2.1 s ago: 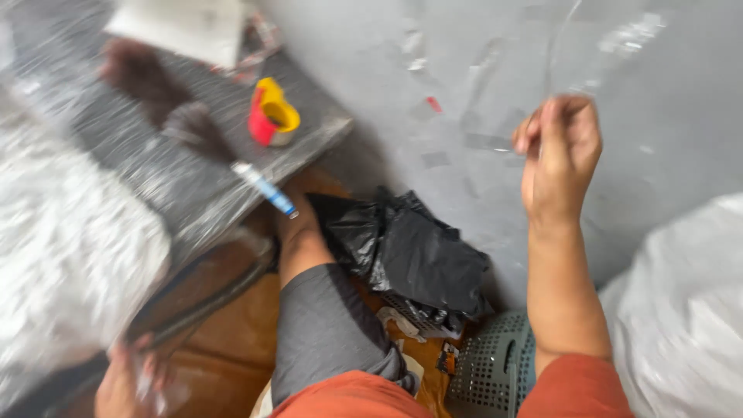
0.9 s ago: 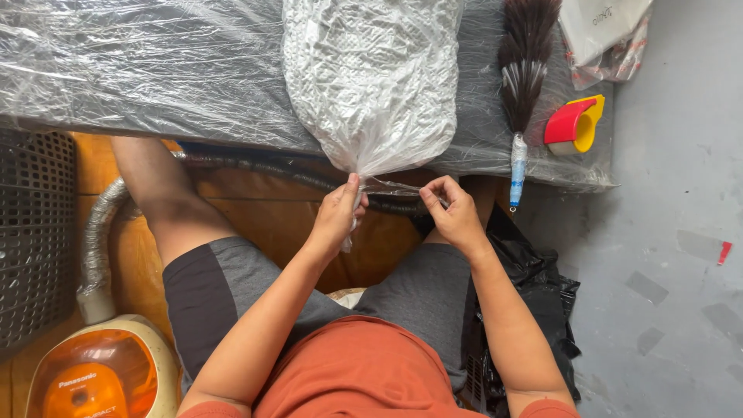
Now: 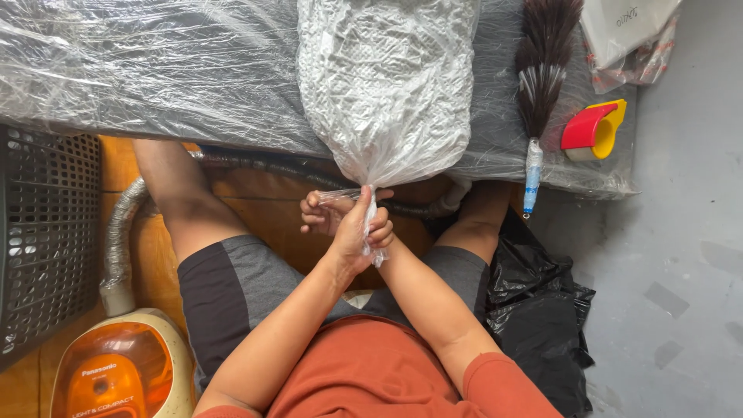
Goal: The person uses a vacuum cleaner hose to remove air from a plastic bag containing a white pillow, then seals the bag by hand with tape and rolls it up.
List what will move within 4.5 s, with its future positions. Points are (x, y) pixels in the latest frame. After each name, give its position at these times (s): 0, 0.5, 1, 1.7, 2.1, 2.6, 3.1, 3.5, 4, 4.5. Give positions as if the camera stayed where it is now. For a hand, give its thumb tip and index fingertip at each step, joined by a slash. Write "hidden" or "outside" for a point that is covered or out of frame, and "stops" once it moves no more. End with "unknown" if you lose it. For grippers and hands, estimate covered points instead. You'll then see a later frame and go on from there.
white pillow in clear plastic bag: (387, 72) (391, 73) (390, 68) (395, 83) (391, 81) (393, 76) (395, 94) stops
strip of clear tape: (339, 195) (330, 189) (374, 196) (372, 199) (352, 194) (351, 199) (392, 209) (387, 210) stops
left hand: (363, 183)/(385, 203) (372, 186)/(392, 194) (373, 192)/(379, 194) (377, 201)/(392, 210) (376, 201)/(383, 204) (374, 207)/(384, 204) (387, 213)/(392, 226) (381, 210)/(389, 219) (385, 214)/(383, 208) (385, 218)/(382, 219)
right hand: (364, 183)/(319, 201) (393, 202)/(399, 193) (381, 199)/(378, 188) (375, 193)/(369, 195) (373, 185)/(372, 181) (361, 210)/(363, 192) (398, 209)/(394, 209) (383, 206)/(383, 209) (384, 207)/(385, 204) (399, 226)/(404, 217)

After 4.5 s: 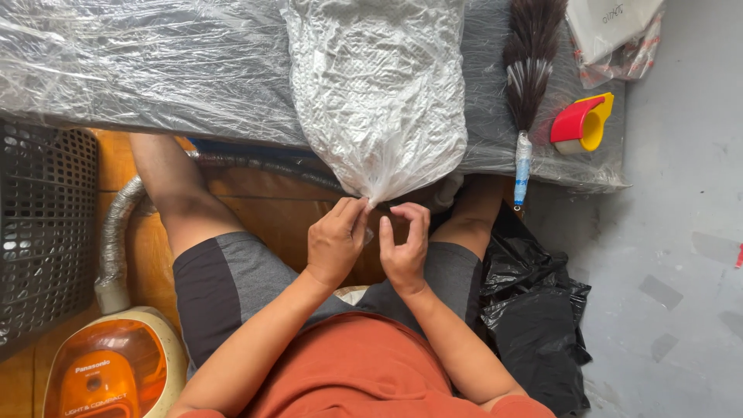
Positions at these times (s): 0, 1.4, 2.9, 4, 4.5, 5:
white pillow in clear plastic bag: (377, 84) (396, 29) outside (377, 4) stops
left hand: (369, 208)/(367, 209) (385, 147)/(396, 131) (383, 50)/(386, 49) (376, 128)/(381, 34) (382, 114)/(382, 49) (382, 110)/(384, 49)
right hand: (384, 216)/(389, 207) (404, 157)/(419, 143) (373, 109)/(389, 38) (379, 103)/(380, 60) (382, 95)/(386, 43) (386, 126)/(402, 39)

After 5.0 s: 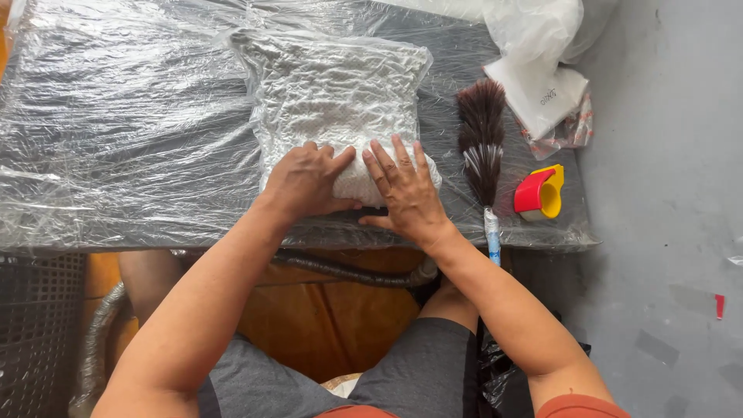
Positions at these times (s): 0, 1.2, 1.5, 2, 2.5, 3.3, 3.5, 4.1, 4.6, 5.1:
white pillow in clear plastic bag: (340, 122) (338, 92) (338, 88) (344, 95) (342, 92) (346, 107) (348, 135) (351, 162) (358, 137) (350, 129)
left hand: (353, 206)/(349, 155) (360, 112)/(342, 118) (352, 84)/(339, 111) (343, 89)/(338, 98) (354, 163)/(347, 89) (350, 173)/(351, 112) (353, 202)/(354, 139) (366, 207)/(351, 152) (373, 139)/(349, 121) (376, 106)/(347, 104)
right hand: (358, 219)/(362, 150) (363, 144)/(361, 120) (366, 128)/(357, 114) (370, 136)/(356, 115) (361, 127)/(358, 115) (373, 173)/(367, 113) (378, 201)/(370, 138) (383, 219)/(377, 147) (376, 159)/(371, 102) (369, 80)/(371, 106)

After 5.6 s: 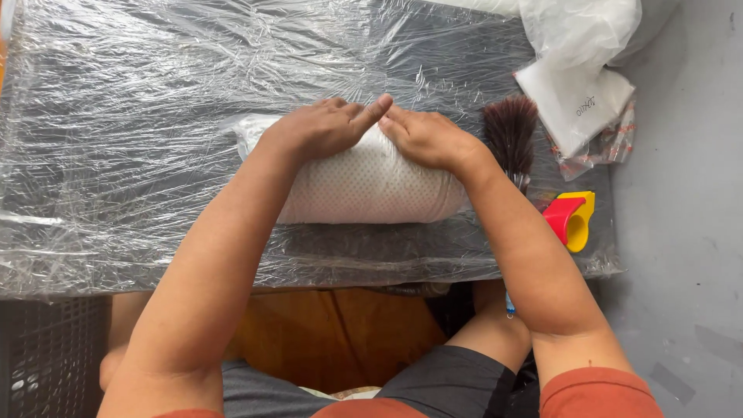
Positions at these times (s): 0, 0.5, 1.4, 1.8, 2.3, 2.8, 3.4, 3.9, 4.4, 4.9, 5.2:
white pillow in clear plastic bag: (362, 172) (365, 160) (363, 162) (360, 172) (362, 224) (366, 226) (363, 218) (361, 229) (360, 238) (360, 246) (383, 185)
left hand: (390, 101)/(359, 116) (372, 93)/(336, 108) (373, 90)/(339, 112) (364, 120)/(339, 126) (389, 220)/(358, 163) (380, 207)/(355, 170) (379, 188)/(367, 173) (396, 278)/(365, 181) (386, 285)/(364, 194) (378, 294)/(371, 212) (384, 245)/(393, 174)
right hand: (383, 117)/(379, 116) (375, 100)/(376, 116) (359, 97)/(372, 115) (379, 129)/(381, 141) (389, 240)/(392, 204) (388, 247)/(394, 207) (389, 235)/(396, 194) (389, 236)/(400, 193) (362, 246)/(372, 175) (388, 294)/(385, 213) (396, 241)/(404, 178)

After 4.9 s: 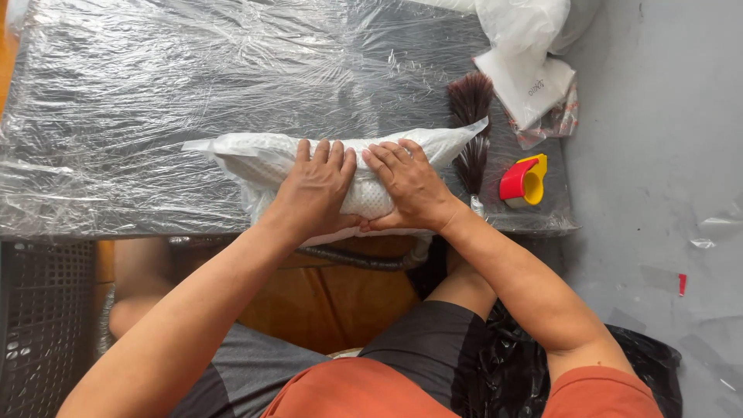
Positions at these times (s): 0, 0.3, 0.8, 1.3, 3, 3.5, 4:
white pillow in clear plastic bag: (342, 180) (361, 122) (358, 144) (353, 150) (375, 135) stops
left hand: (359, 223)/(351, 149) (364, 180)/(368, 109) (367, 196)/(373, 141) (384, 198)/(381, 156) (376, 199)/(371, 153) stops
right hand: (369, 227)/(363, 149) (375, 181)/(376, 108) (361, 193)/(378, 140) (375, 183)/(385, 149) unknown

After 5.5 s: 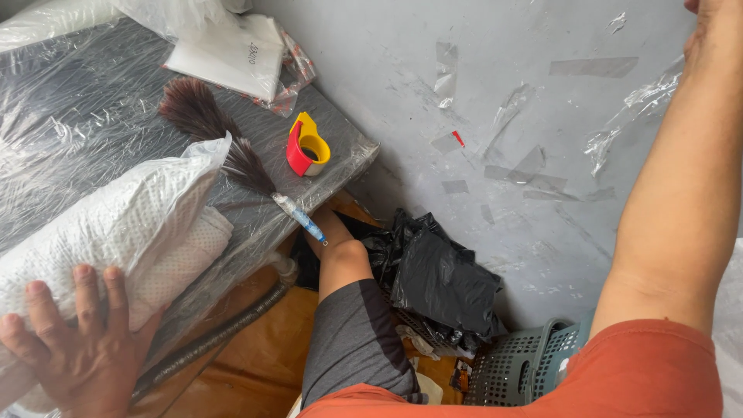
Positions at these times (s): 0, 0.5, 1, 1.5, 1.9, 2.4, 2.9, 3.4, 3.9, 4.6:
white pillow in clear plastic bag: (93, 253) (94, 253) (61, 298) (83, 293) (78, 293) (64, 303) (59, 307) stops
strip of clear tape: hidden hidden outside (225, 223) (146, 254) (48, 275) (110, 303) (108, 319) (128, 309) (154, 304)
left hand: (167, 300)/(107, 273) (166, 300)/(107, 270) (170, 315)/(120, 273) (161, 295)/(122, 274) (156, 295)/(118, 275) (129, 303)/(105, 282) (116, 306)/(99, 284) (114, 307)/(105, 279) stops

